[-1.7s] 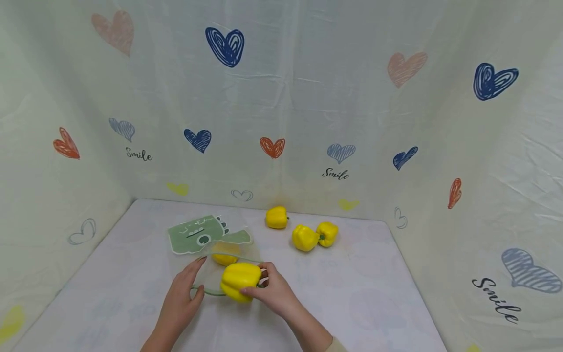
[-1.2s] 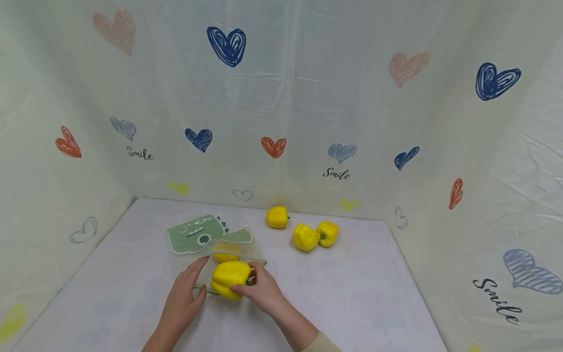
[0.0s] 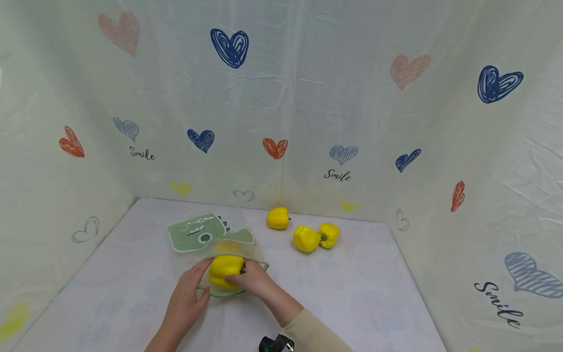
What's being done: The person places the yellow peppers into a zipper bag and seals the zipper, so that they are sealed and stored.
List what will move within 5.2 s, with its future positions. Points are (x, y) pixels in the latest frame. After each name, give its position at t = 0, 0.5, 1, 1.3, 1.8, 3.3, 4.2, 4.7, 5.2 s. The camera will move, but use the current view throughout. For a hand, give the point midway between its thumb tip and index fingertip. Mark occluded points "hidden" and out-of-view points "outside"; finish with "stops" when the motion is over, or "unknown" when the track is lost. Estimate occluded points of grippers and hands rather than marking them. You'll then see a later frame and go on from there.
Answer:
yellow bell pepper: (226, 272) (227, 269) (227, 265) (226, 263) (225, 261) (216, 263) stops
left hand: (206, 278) (207, 277) (208, 277) (207, 277) (206, 277) (198, 269) (184, 267) stops
right hand: (224, 274) (226, 272) (225, 264) (226, 260) (226, 259) (232, 276) (278, 262) (300, 251) (306, 246)

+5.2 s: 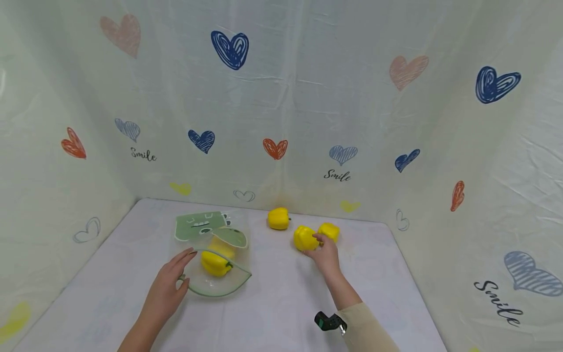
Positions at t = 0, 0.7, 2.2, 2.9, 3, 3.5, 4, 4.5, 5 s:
yellow bell pepper: (305, 239) (304, 238) (296, 237) (283, 249) (280, 251) (265, 259) (244, 275) (229, 282) (219, 293)
right hand: (307, 246) (304, 243) (297, 245) (284, 254) (281, 255) (266, 262) (247, 276) (232, 282) (221, 291)

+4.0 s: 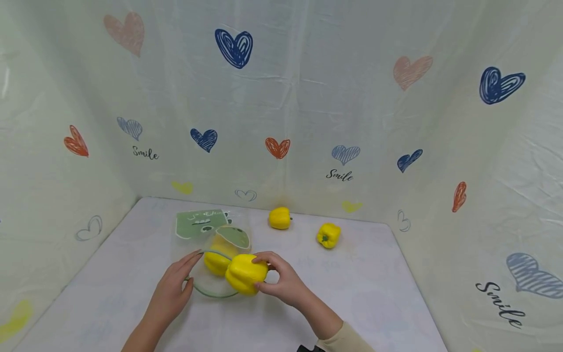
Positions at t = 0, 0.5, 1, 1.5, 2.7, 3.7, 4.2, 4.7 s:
yellow bell pepper: (246, 275) (232, 282) (221, 292) (217, 290) (213, 274) (213, 265) (213, 260) (213, 257)
yellow bell pepper: (224, 245) (224, 245) (224, 245) (224, 245) (225, 238) (229, 227) (231, 223) (232, 221)
right hand: (249, 275) (234, 282) (223, 290) (216, 291) (207, 276) (212, 262) (211, 259) (210, 254)

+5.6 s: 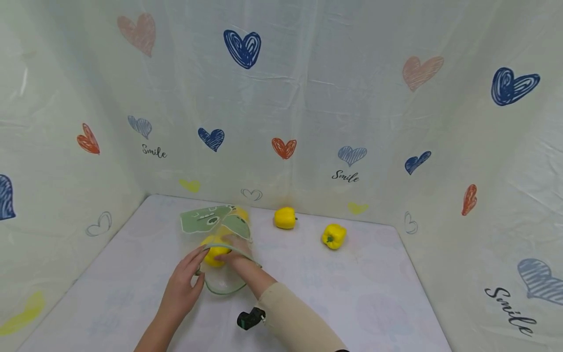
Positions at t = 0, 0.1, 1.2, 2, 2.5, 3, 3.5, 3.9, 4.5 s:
right hand: (214, 250) (215, 251) (231, 272) (260, 274) (284, 267) (308, 265) (326, 257) (333, 247) (335, 241)

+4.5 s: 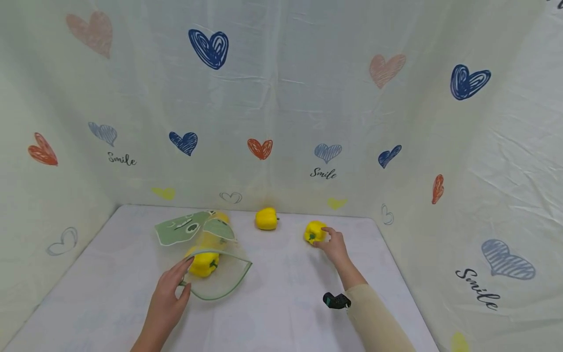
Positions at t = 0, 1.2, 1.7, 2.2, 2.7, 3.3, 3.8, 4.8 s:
yellow bell pepper: (315, 233) (314, 233) (314, 233) (309, 234) (301, 236) (291, 239) (284, 248) (266, 270)
right hand: (317, 238) (314, 233) (315, 232) (309, 232) (301, 234) (289, 241) (280, 251) (263, 276)

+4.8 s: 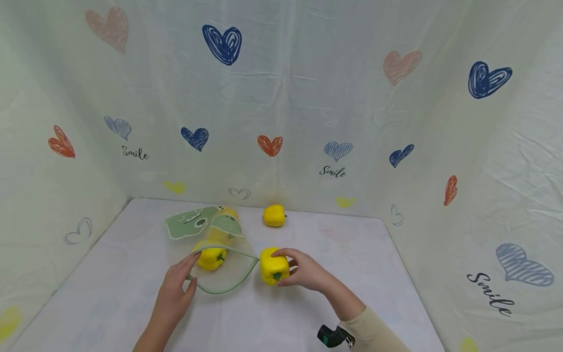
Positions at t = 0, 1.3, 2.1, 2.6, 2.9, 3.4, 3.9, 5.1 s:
yellow bell pepper: (274, 266) (228, 284) (218, 280) (218, 279) (215, 277) (210, 271) (207, 268) (205, 260)
right hand: (271, 272) (225, 288) (211, 283) (213, 282) (212, 280) (206, 273) (205, 269) (208, 261)

